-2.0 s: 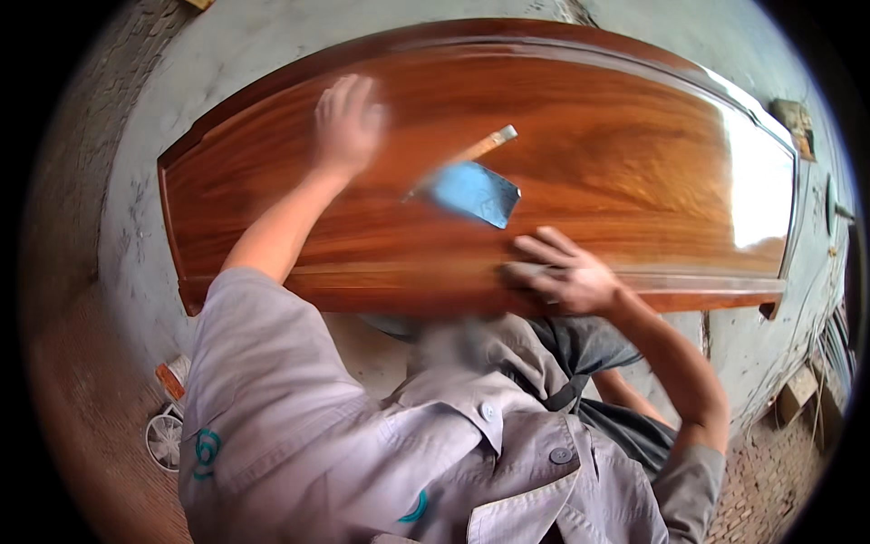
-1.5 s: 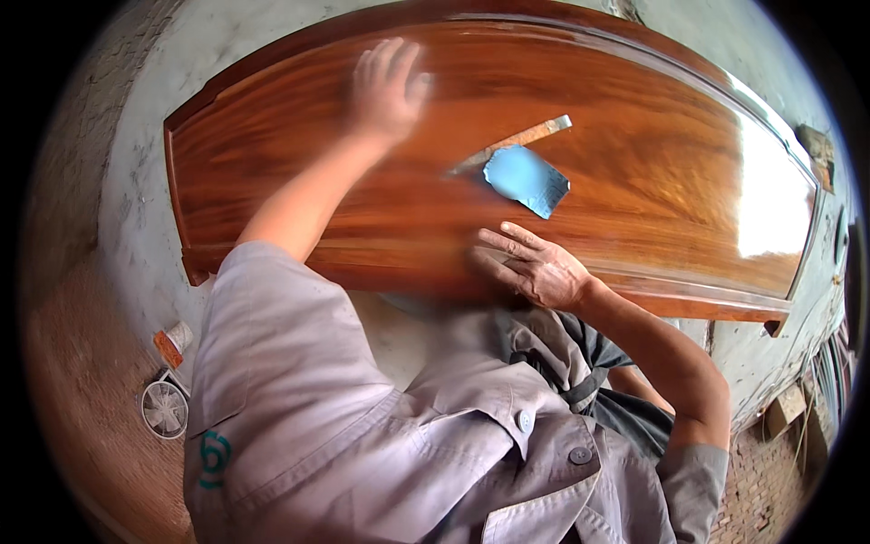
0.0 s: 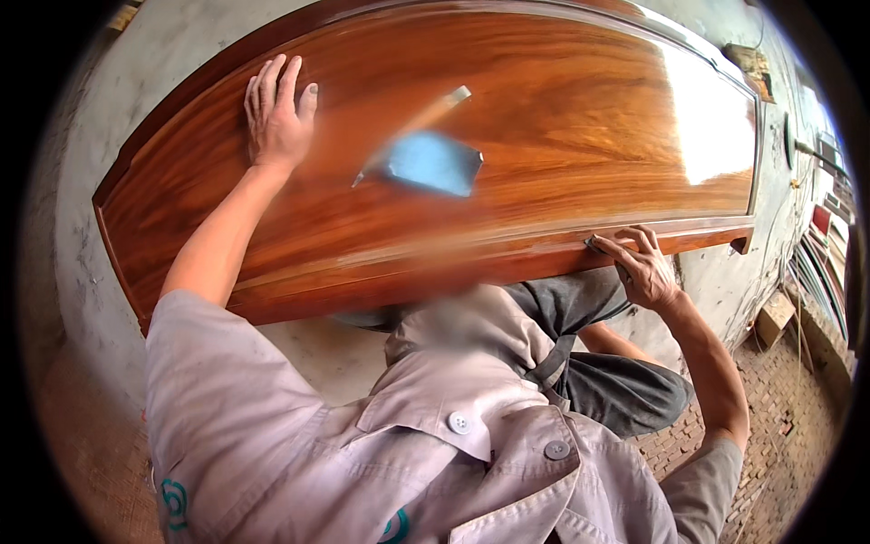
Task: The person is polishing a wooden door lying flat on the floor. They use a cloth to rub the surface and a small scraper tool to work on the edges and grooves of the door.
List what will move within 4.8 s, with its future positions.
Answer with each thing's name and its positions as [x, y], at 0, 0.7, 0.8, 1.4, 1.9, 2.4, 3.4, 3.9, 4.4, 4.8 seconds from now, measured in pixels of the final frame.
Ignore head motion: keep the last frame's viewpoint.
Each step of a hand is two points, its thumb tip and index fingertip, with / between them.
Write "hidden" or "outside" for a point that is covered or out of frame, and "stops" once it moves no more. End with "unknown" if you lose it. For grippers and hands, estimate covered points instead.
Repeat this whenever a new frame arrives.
dark folded sandpaper piece: [601, 248] [630, 239] [632, 238] [653, 232] [563, 245] [424, 263] [581, 242] [638, 236] [691, 240] [696, 248]
left hand: [314, 88]/[299, 57] [307, 86]/[295, 55] [305, 86]/[293, 55] [300, 84]/[291, 52] [308, 87]/[297, 57] [315, 89]/[301, 58] [281, 116]/[269, 85] [279, 107]/[267, 78] [288, 105]/[276, 76] [286, 105]/[274, 76]
right hand: [613, 267]/[591, 238] [545, 283]/[535, 254] [535, 287]/[524, 258] [625, 242]/[632, 223] [556, 269]/[558, 247] [461, 294]/[445, 266] [556, 274]/[568, 253] [621, 255]/[640, 236] [665, 247]/[678, 234] [667, 249]/[682, 237]

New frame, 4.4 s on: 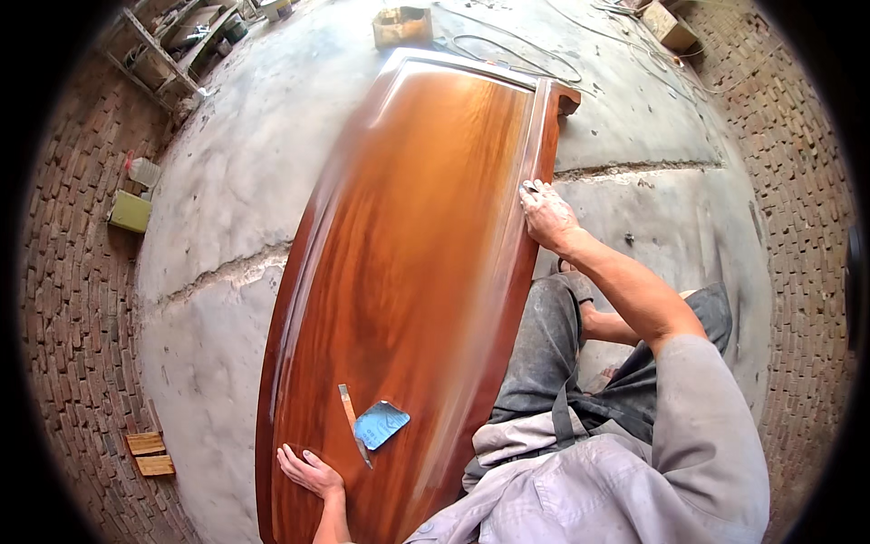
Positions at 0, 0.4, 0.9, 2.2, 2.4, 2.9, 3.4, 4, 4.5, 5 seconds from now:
dark folded sandpaper piece: [529, 189] [537, 185] [522, 265] [467, 233] [365, 251] [287, 351] [279, 383] [326, 365] [337, 367] [337, 364]
right hand: [528, 224]/[520, 203] [530, 222]/[522, 200] [525, 282]/[518, 256] [475, 230]/[460, 200] [386, 242]/[365, 241] [310, 338]/[286, 351] [305, 360]/[277, 380] [351, 350]/[319, 352] [353, 353]/[324, 350] [346, 350]/[320, 343]

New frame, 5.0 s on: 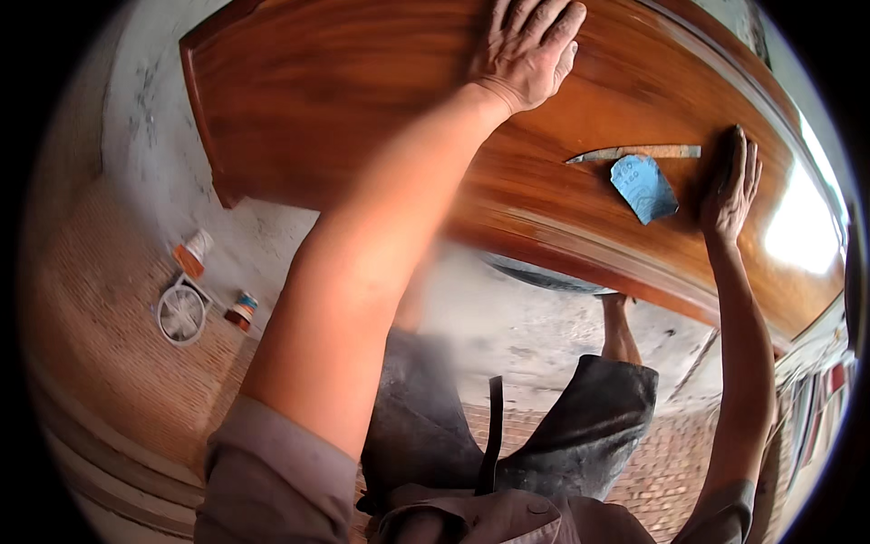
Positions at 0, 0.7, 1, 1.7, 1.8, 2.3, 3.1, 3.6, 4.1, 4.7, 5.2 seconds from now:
dark folded sandpaper piece: [726, 160] [727, 164] [729, 157] [732, 149] [727, 143] [731, 162] stops
light blue sandpaper sheet: [643, 188] [643, 188] [643, 188] [643, 188] [643, 188] [643, 189] [390, 275] [364, 262] [320, 277] [339, 258] [531, 215]
left hand: [574, 45]/[582, 2] [572, 73]/[582, 17] [482, 238]/[472, 194] [473, 213]/[461, 194] [438, 197]/[433, 185] [328, 250]/[321, 227] [359, 239]/[387, 227] [364, 245]/[362, 225] [308, 253]/[315, 232] [344, 240]/[347, 223] [264, 250]/[247, 229]
right hand: [727, 161]/[740, 131] [731, 160]/[745, 133] [737, 158]/[748, 129] [736, 148]/[743, 120] [735, 146]/[741, 121] [660, 187]/[677, 165] [436, 218]/[407, 228] [390, 231]/[378, 213] [343, 263]/[320, 265] [355, 255]/[346, 238] [552, 202]/[550, 196]

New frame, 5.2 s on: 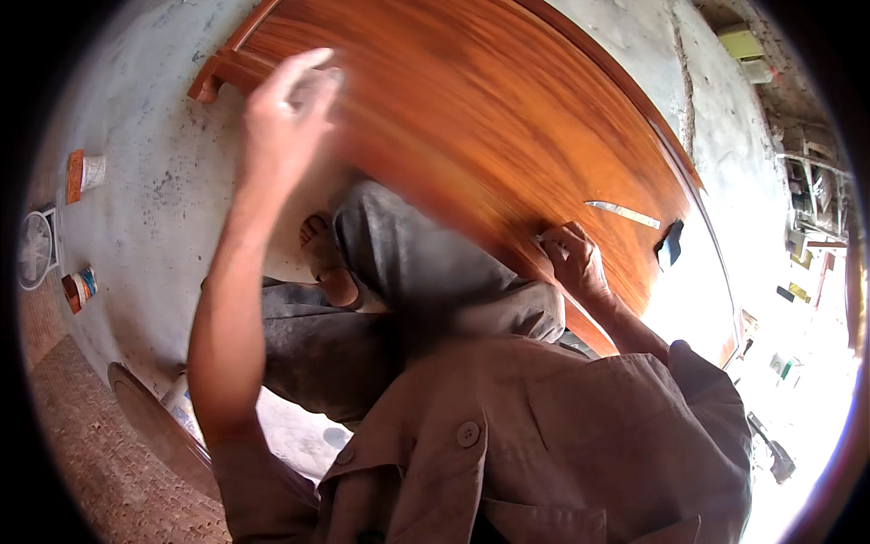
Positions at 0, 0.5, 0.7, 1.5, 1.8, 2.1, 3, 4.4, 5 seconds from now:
light blue sandpaper sheet: [544, 242] [440, 143] [404, 120] [470, 183] [402, 125] [352, 101] [268, 39] hidden [580, 285]
left hand: [327, 79]/[325, 52] [205, 194]/[193, 166] [215, 211]/[204, 184] [270, 171]/[265, 157] [264, 157]/[259, 143] [260, 170]/[253, 153] [316, 231]/[289, 190] [387, 166]/[373, 134] [399, 157]/[387, 129]
right hand: [551, 245]/[549, 240] [430, 139]/[424, 136] [391, 115]/[389, 115] [468, 182]/[471, 179] [399, 129]/[403, 128] [348, 98]/[352, 99] [253, 43]/[264, 39] [446, 205]/[442, 178] [584, 297]/[585, 286]

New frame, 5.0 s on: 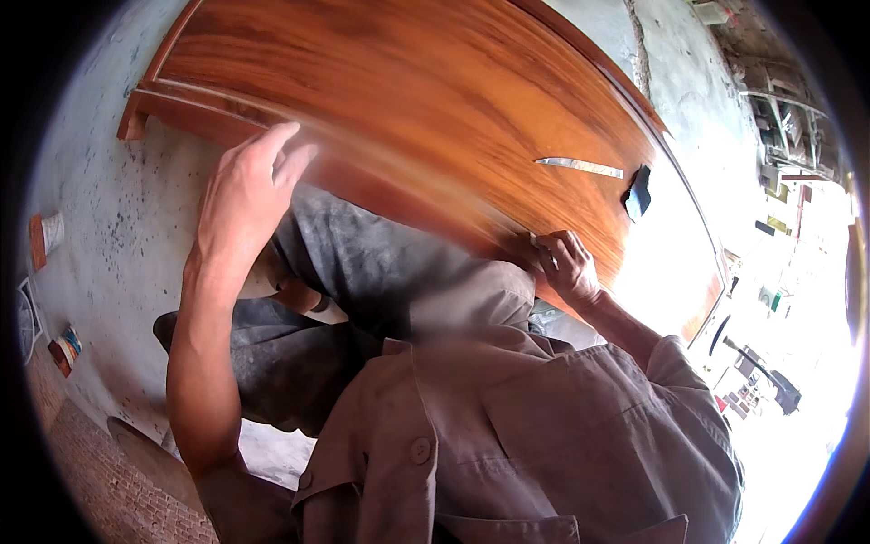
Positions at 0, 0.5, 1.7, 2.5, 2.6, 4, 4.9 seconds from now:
light blue sandpaper sheet: [538, 241] [401, 154] [166, 61] [647, 108] [644, 107] outside [620, 93]
left hand: [306, 149]/[290, 122] [302, 164]/[284, 133] [284, 258]/[254, 210] [178, 288]/[173, 260] [174, 301]/[169, 276] [187, 360]/[188, 329] [191, 351]/[196, 327]
right hand: [544, 252]/[542, 241] [411, 171]/[406, 154] [168, 62]/[174, 55] [651, 111]/[647, 109] [647, 108]/[644, 106] outside [619, 95]/[618, 90]

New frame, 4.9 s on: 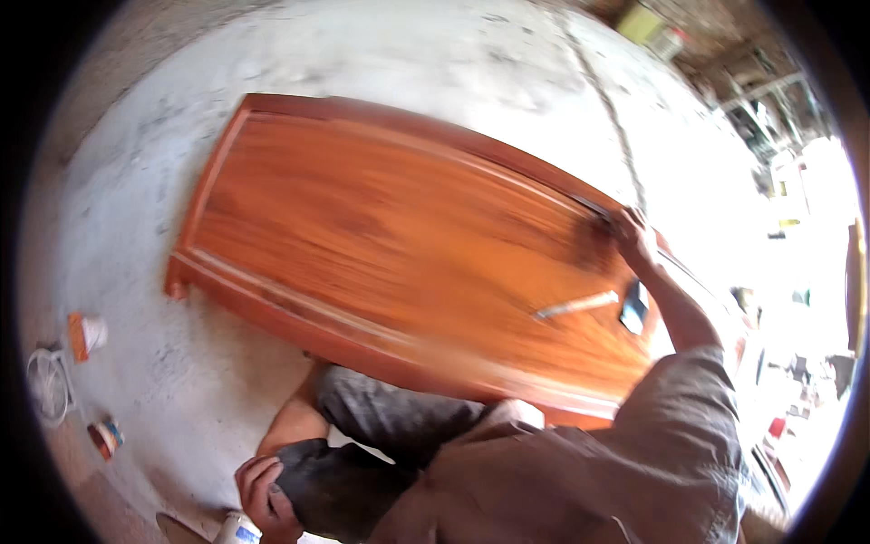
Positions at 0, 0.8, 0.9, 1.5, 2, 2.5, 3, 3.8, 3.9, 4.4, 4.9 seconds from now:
light blue sandpaper sheet: [609, 218] [618, 225] [619, 226] [626, 232] [616, 220] [579, 197] [363, 106] hidden hidden hidden [331, 100]
left hand: [279, 489]/[279, 470] [288, 486]/[281, 470] [282, 482]/[279, 467] [277, 480]/[277, 466] [269, 474]/[269, 460] [297, 483]/[290, 467] [289, 486]/[283, 468] [341, 349]/[344, 349] [351, 346]/[354, 347] [362, 356]/[364, 358] [363, 354]/[365, 356]
right hand: [608, 220]/[607, 216] [405, 135]/[407, 127] [358, 118]/[361, 109] [631, 233]/[631, 232] [616, 219]/[613, 216] [579, 198]/[576, 190] [358, 110]/[369, 107] [264, 91]/[280, 84] [269, 84]/[282, 76] [301, 95]/[317, 91] [320, 102]/[326, 98]

